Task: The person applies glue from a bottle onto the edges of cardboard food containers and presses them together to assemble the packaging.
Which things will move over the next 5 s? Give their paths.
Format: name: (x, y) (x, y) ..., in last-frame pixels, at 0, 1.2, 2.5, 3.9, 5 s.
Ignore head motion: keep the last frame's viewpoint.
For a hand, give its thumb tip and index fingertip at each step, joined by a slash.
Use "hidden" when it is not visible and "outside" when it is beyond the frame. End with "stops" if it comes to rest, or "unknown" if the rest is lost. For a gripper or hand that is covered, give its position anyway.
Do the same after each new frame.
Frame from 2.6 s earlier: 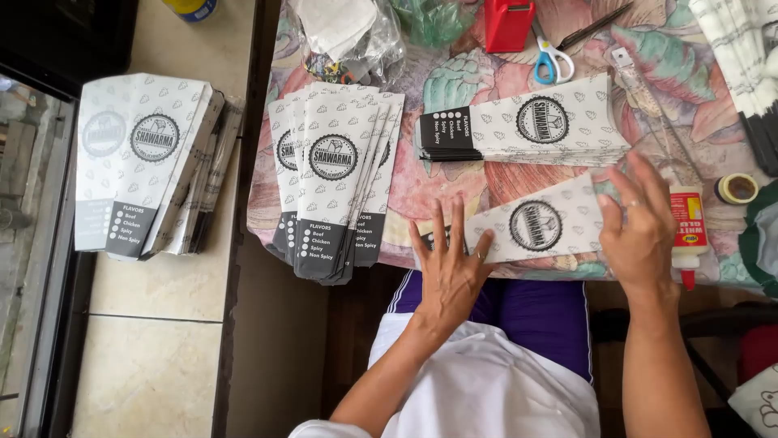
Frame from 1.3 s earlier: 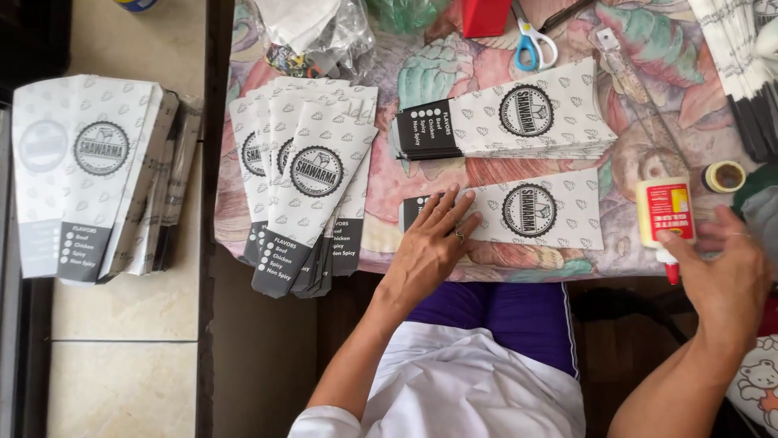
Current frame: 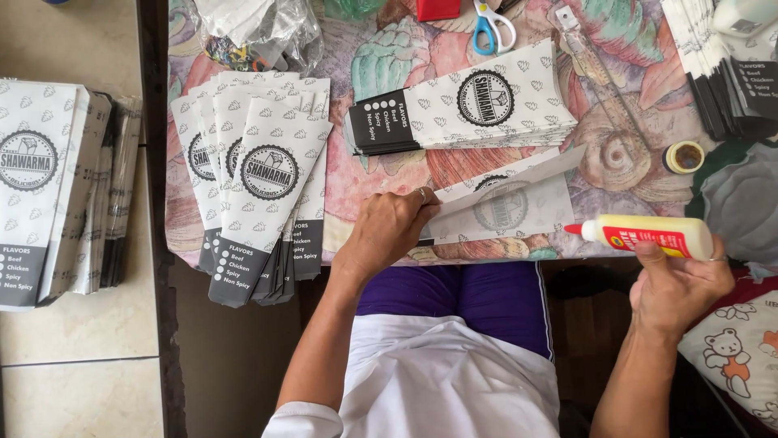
white glue bottle with red nozzle: (644, 236) (541, 217) (639, 192) stops
printed shawarma paper sleeve: (496, 202) (494, 193) (470, 211) (467, 210) (478, 215)
left hand: (436, 206)/(427, 208) (437, 209)/(431, 208) (407, 238)/(410, 238) (405, 240)/(418, 235) (462, 239)/(381, 190)
right hand: (642, 237)/(674, 235) (539, 235)/(590, 193) (535, 235)/(531, 243) (492, 238)/(493, 185) (505, 250)/(534, 160)

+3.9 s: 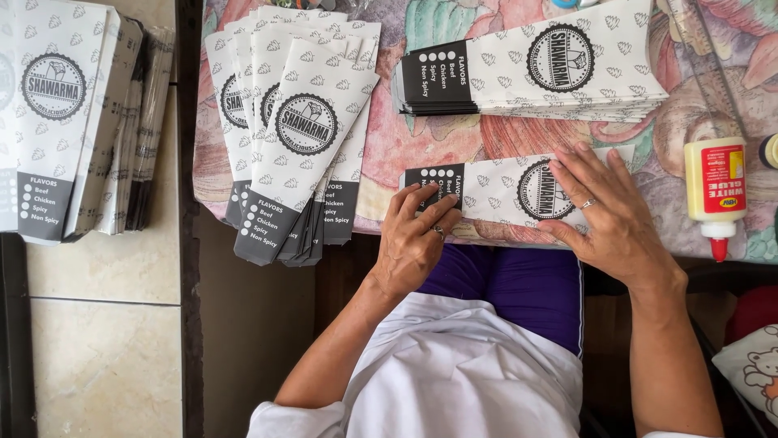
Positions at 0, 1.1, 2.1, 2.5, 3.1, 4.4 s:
white glue bottle with red nozzle: (716, 186) (716, 186) (716, 186) (716, 186) (716, 186) (737, 243)
printed shawarma paper sleeve: (520, 190) (531, 193) (521, 186) (401, 162) (295, 131) (295, 131)
printed shawarma paper sleeve: (535, 63) (535, 63) (535, 63) (552, 73) (533, 193) (548, 180)
left hand: (447, 216)/(460, 212) (509, 220)/(427, 159) (508, 250)/(521, 191) (357, 182)/(345, 190) (426, 195)/(459, 181) (488, 166)/(475, 167)
right hand: (541, 223)/(553, 164) (554, 237)/(605, 141) (633, 179)/(658, 141) (575, 110)/(563, 103) (713, 213)/(771, 180) (722, 239)/(752, 250)

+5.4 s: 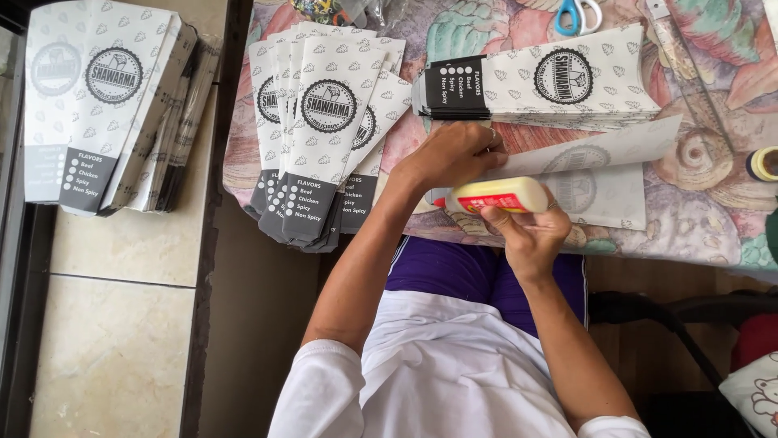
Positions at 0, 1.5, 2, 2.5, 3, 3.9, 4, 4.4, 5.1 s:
white glue bottle with red nozzle: (496, 198) (716, 195) stops
printed shawarma paper sleeve: (565, 173) (547, 184) (548, 182) (546, 183) (545, 182) (539, 184) (538, 185) (535, 202) (310, 127)
printed shawarma paper sleeve: (540, 80) (540, 80) (540, 80) (540, 80) (540, 80) (540, 80) (540, 80) (540, 80) (547, 165)
left hand: (502, 159)/(495, 163) (469, 206)/(477, 202) (497, 232)/(501, 208) (508, 214)/(498, 207) (487, 204)/(495, 172) (494, 203)/(513, 164) (494, 204)/(509, 168) (525, 254)/(504, 199) (293, 149)/(261, 130)
right hand: (479, 211)/(503, 193) (616, 215)/(611, 219) (591, 200)/(590, 197) (561, 222)/(594, 142) (567, 221)/(594, 140) (580, 220)/(589, 173) (537, 251)/(560, 183) (625, 183)/(645, 177) (570, 190)/(565, 180)

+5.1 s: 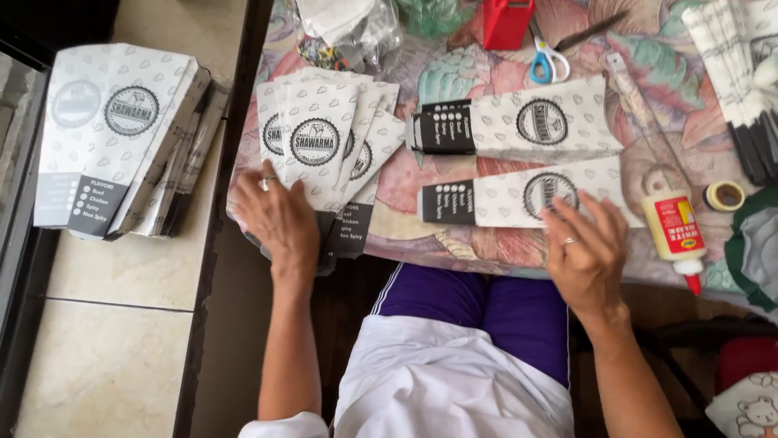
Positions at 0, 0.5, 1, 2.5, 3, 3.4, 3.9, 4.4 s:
white glue bottle with red nozzle: (675, 231) (673, 229) (772, 253) (586, 247) (483, 231) (673, 221) (662, 222) (662, 222)
printed shawarma paper sleeve: (528, 198) (523, 212) (526, 201) (535, 209) (534, 207) (525, 209) (513, 218) (511, 219)
left hand: (294, 181)/(266, 164) (494, 242)/(493, 220) (486, 208)/(474, 231) (492, 197)/(472, 198) (496, 195)/(482, 196) (494, 234)/(482, 220) (444, 241)/(450, 236) (441, 244)/(445, 239)
right hand: (549, 221)/(544, 212) (662, 245)/(708, 221) outside (580, 254)/(607, 258) (476, 243)/(501, 233) (693, 216)/(690, 214) (573, 245)/(574, 240) (566, 245)/(565, 242)

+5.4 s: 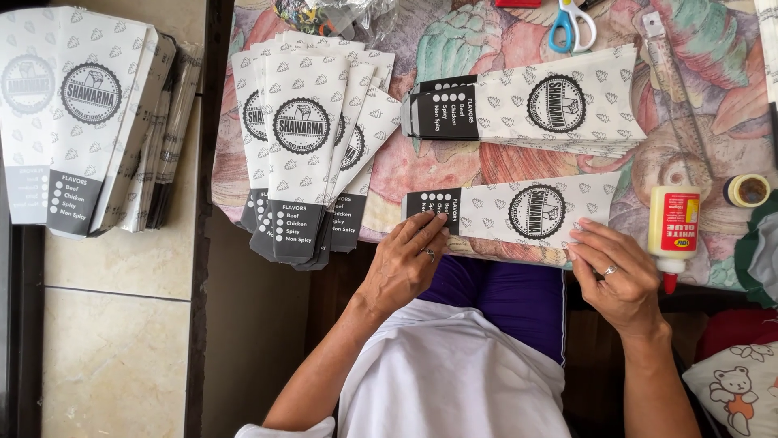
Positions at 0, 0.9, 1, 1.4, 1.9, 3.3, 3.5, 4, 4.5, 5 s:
white glue bottle with red nozzle: (675, 227) (675, 227) (675, 227) (675, 227) (675, 227) (675, 227) (675, 227) (675, 227) (708, 234) (705, 268)
printed shawarma paper sleeve: (514, 212) (516, 210) (518, 209) (513, 211) (517, 210) (411, 176) (292, 140) (295, 152) stops
printed shawarma paper sleeve: (531, 106) (531, 106) (531, 106) (531, 106) (531, 106) (531, 106) (530, 104) (522, 209) (526, 209) (538, 210)
left hand: (446, 241)/(448, 229) (493, 218)/(504, 199) (517, 214)/(521, 203) (431, 206)/(425, 180) (494, 227)/(496, 183) (366, 197)/(341, 160) (262, 153)/(260, 180) (468, 217)/(475, 202) (483, 233)/(491, 222) (494, 202)/(483, 206)
right hand: (576, 242)/(571, 242) (520, 240)/(542, 179) (524, 238)/(542, 181) (520, 239)/(544, 177) (550, 243)/(559, 176) (572, 142)/(582, 102) (552, 139)/(548, 118) (560, 244)/(574, 221) (691, 243)/(725, 234) (678, 267)/(735, 275)

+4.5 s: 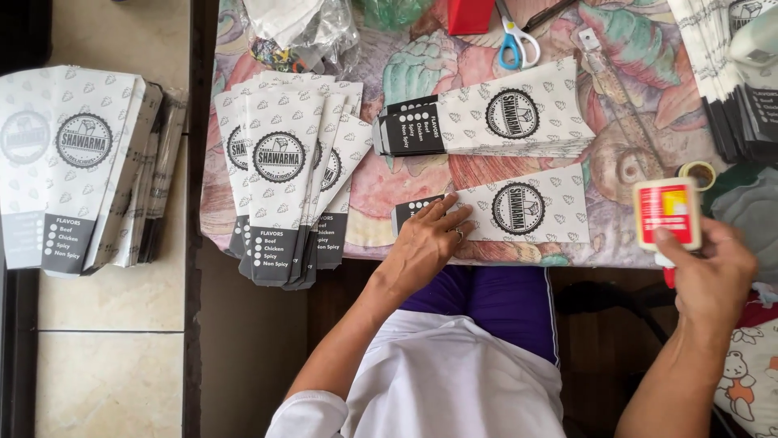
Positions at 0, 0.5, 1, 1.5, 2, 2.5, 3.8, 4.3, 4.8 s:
white glue bottle with red nozzle: (667, 219) (665, 250) (655, 247) (597, 243) (476, 233) (644, 204) stops
left hand: (463, 238)/(469, 228) (468, 207)/(459, 212) (465, 203)/(456, 203) (463, 198)/(455, 201) (467, 193)/(450, 195) (470, 208)/(458, 207) (469, 232)/(443, 186) (466, 235)/(418, 181) (486, 254)/(503, 222)
right hand: (658, 231)/(687, 219) (646, 253)/(697, 255) (640, 249)/(687, 256) (587, 245)/(624, 246) (469, 243)/(499, 231) (651, 203)/(672, 186) (516, 233)/(529, 172) (515, 235)/(529, 172) (548, 226)/(553, 176)

